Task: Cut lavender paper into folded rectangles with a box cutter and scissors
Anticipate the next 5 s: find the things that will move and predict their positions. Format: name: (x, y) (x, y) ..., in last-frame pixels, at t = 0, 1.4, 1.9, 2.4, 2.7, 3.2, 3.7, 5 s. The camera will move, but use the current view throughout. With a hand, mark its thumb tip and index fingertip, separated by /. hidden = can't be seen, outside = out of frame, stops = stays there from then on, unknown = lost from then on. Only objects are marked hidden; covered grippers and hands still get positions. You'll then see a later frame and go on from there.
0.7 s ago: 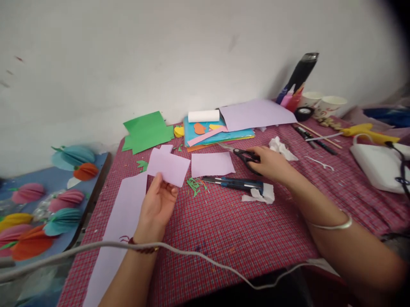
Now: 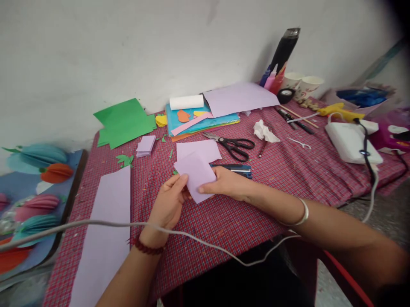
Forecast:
folded lavender paper piece: (196, 177) (182, 163) (147, 162) (155, 163) (145, 160) (141, 157) (160, 160) (160, 161)
black-handled scissors: (227, 143) (227, 143) (227, 143) (228, 144) (217, 144) (185, 179) (191, 164) (194, 167)
left hand: (190, 174)/(192, 177) (185, 173)/(181, 176) (169, 171)/(164, 171) (151, 169)/(153, 172) (144, 169)/(146, 170) (142, 170)/(144, 167) (166, 168)/(168, 169) (165, 167)/(168, 167)
right hand: (197, 191)/(194, 185) (193, 184)/(206, 187) (238, 144)/(235, 137) (234, 152)/(231, 142) (224, 155)/(213, 142) (219, 184)/(193, 180) (219, 163)/(196, 174) (215, 170)/(197, 179)

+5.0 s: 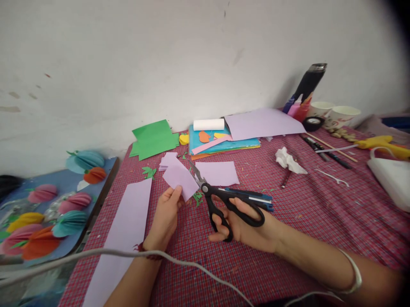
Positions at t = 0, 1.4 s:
folded lavender paper piece: (181, 179) (196, 186)
left hand: (185, 185)/(187, 186) (200, 195)/(202, 198)

